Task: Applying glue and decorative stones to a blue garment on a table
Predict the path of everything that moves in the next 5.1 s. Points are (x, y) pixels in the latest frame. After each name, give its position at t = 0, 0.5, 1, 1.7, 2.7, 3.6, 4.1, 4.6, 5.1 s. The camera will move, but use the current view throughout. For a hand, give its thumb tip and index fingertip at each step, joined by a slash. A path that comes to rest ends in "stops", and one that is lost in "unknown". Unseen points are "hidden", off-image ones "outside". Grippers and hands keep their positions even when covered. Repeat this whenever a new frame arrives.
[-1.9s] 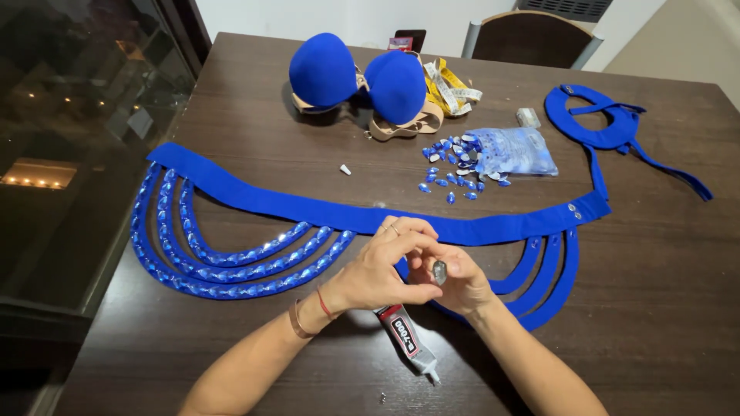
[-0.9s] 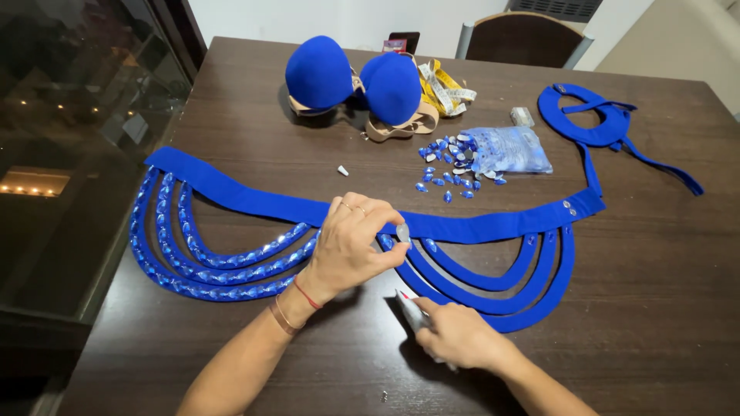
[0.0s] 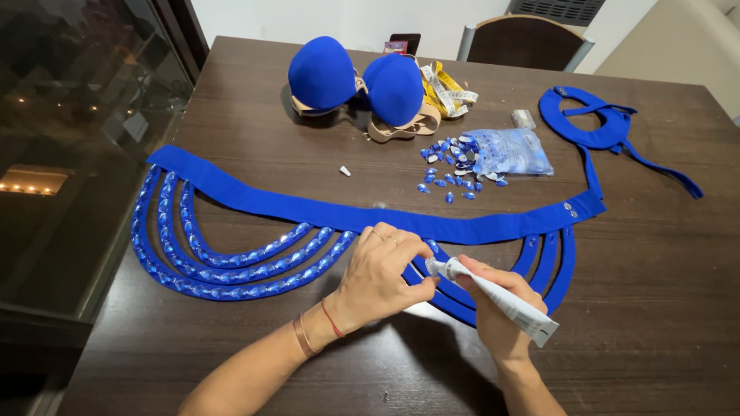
B-7000 glue tube: (499, 300) (497, 302) (499, 303) (477, 279) (416, 338) stops
blue teardrop rhinestone: (431, 266) (430, 265) (430, 264) (413, 239) (438, 265) (398, 255) stops
left hand: (430, 274)/(424, 260) (429, 274)/(423, 261) (430, 271)/(422, 261) (413, 242)/(409, 235) (444, 282)/(440, 249) (367, 232)/(375, 213) (365, 233)/(371, 214) stops
right hand: (460, 279)/(472, 272) (462, 280)/(471, 275) (462, 281)/(472, 276) (462, 299)/(464, 261) (444, 267)/(442, 261) (396, 262)/(400, 254) (394, 262)/(399, 255) (426, 249)/(425, 242) (392, 258)/(398, 254)

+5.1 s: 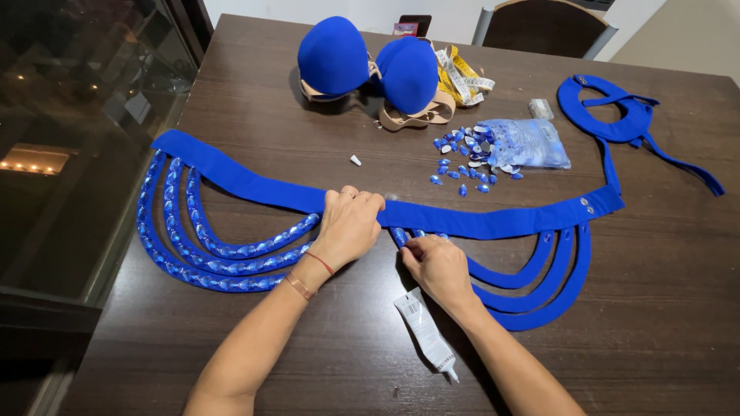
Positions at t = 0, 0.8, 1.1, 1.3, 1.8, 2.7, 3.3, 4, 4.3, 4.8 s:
B-7000 glue tube: (425, 333) (425, 333) (425, 333) (425, 333) (425, 333) (425, 333) (425, 333) (427, 327) (477, 283) (541, 306)
blue teardrop rhinestone: hidden hidden hidden hidden hidden (434, 162) (429, 237) (408, 220) (417, 231) (447, 265)
left hand: (371, 221)/(378, 210) (384, 229)/(387, 223) (399, 242)/(397, 237) (397, 232)/(380, 225) (391, 213)/(372, 210) (409, 214)/(392, 213) (428, 255)/(432, 246) (409, 227)/(412, 219) (416, 238)/(422, 226) (445, 274)/(454, 260)
right hand: (402, 250)/(407, 246) (469, 221)/(469, 218) (461, 199)/(465, 190) (464, 188)/(475, 185) (460, 157)/(464, 141) (437, 167)/(434, 157) (432, 249)/(432, 229) (415, 345)/(427, 298) (472, 271)/(461, 277) (496, 290)/(517, 283)

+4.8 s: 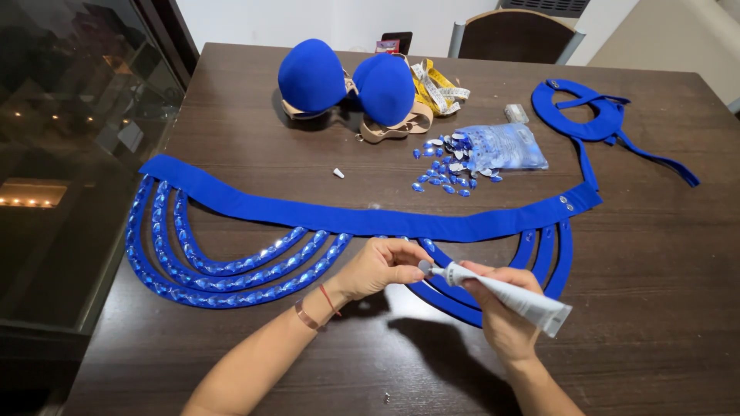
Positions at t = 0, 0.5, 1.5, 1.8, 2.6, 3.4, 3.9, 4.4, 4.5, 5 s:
B-7000 glue tube: (509, 298) (496, 306) (503, 307) (514, 300) (402, 326) stops
blue teardrop rhinestone: (424, 267) (429, 272) (427, 272) (427, 267) (428, 280) (448, 296) (400, 266) stops
left hand: (422, 276)/(431, 262) (426, 281)/(433, 266) (424, 280)/(431, 266) (422, 277)/(428, 261) (422, 289)/(430, 275) (424, 312)/(447, 269) (378, 268)/(376, 263) (379, 270)/(377, 266) (381, 271)/(377, 268) (393, 268)/(382, 273)
right hand: (470, 287)/(489, 278) (461, 284)/(478, 285) (468, 283)/(483, 284) (474, 285)/(497, 275) (460, 283)/(423, 284) (446, 297)/(435, 297) (407, 282)/(403, 264) (407, 282)/(402, 263) (407, 283)/(402, 263) (409, 282)/(411, 265)

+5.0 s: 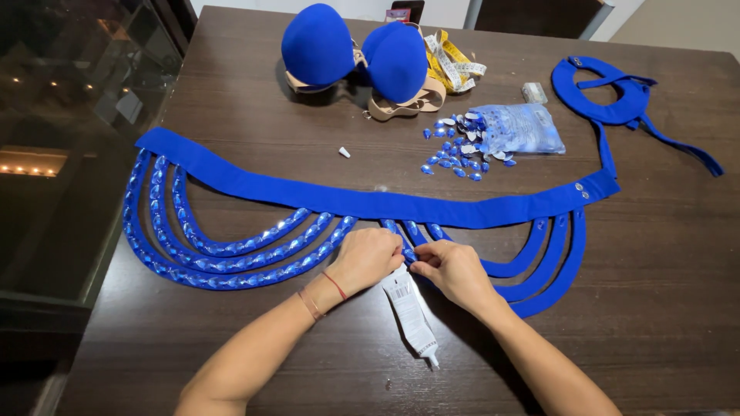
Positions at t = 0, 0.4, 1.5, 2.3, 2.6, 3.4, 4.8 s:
B-7000 glue tube: (409, 314) (409, 314) (409, 314) (409, 314) (409, 314) (463, 295) (560, 249)
left hand: (399, 253)/(387, 258) (401, 253)/(389, 258) (392, 245)/(385, 248) (382, 244)/(377, 243) (377, 238)/(373, 239) (433, 166)/(428, 164) (469, 147)/(468, 148)
right hand: (414, 268)/(417, 250) (414, 266)/(415, 250) (439, 248)/(435, 240) (410, 259)/(409, 249) (409, 292)/(421, 276) (463, 285)/(455, 292) (539, 241)/(534, 233)

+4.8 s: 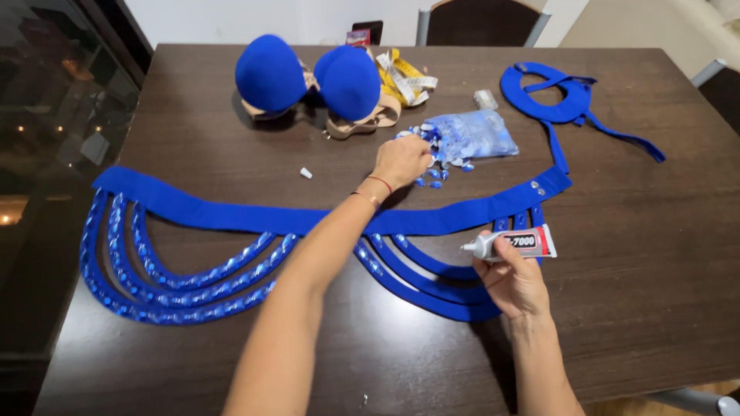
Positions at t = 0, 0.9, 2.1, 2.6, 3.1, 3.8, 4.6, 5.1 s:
B-7000 glue tube: (512, 244) (465, 273) (498, 259) (481, 217) (493, 232) (481, 248) stops
blue teardrop rhinestone: hidden (420, 276) (404, 253) (395, 242) (407, 244) stops
left hand: (426, 155)/(426, 156) (414, 278)/(421, 275) (402, 264)/(404, 249) (394, 252)/(397, 237) (407, 255)/(410, 237) stops
right hand: (498, 239)/(493, 231) (457, 277)/(446, 274) (480, 264)/(474, 247) (471, 226)/(474, 206) (521, 233)/(500, 217) (495, 243)/(481, 236) (500, 243)/(485, 239) (502, 244)/(487, 241)

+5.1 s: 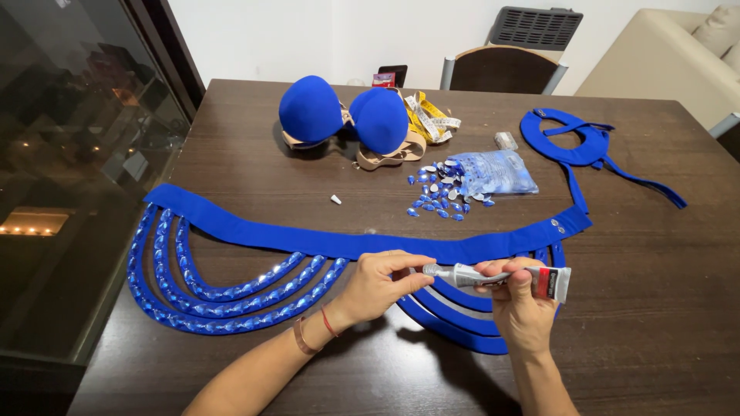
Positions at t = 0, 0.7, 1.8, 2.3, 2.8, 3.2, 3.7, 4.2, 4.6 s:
B-7000 glue tube: (504, 278) (475, 330) (418, 358) stops
blue teardrop rhinestone: (429, 270) (406, 236) (433, 306) (429, 281) (411, 279) stops
left hand: (429, 279)/(433, 264) (406, 248)/(408, 231) (424, 308)/(439, 297) (417, 276)/(434, 264) (399, 250)/(406, 231) (397, 247)/(403, 229) (394, 243)/(399, 228) stops
right hand: (523, 273)/(507, 270) (457, 348)/(452, 333) (443, 304)/(431, 311) (440, 282)/(431, 281) (412, 284)/(410, 276) (411, 283)/(411, 277) (409, 285)/(413, 278) (426, 279)/(424, 271) (413, 286)/(411, 279)

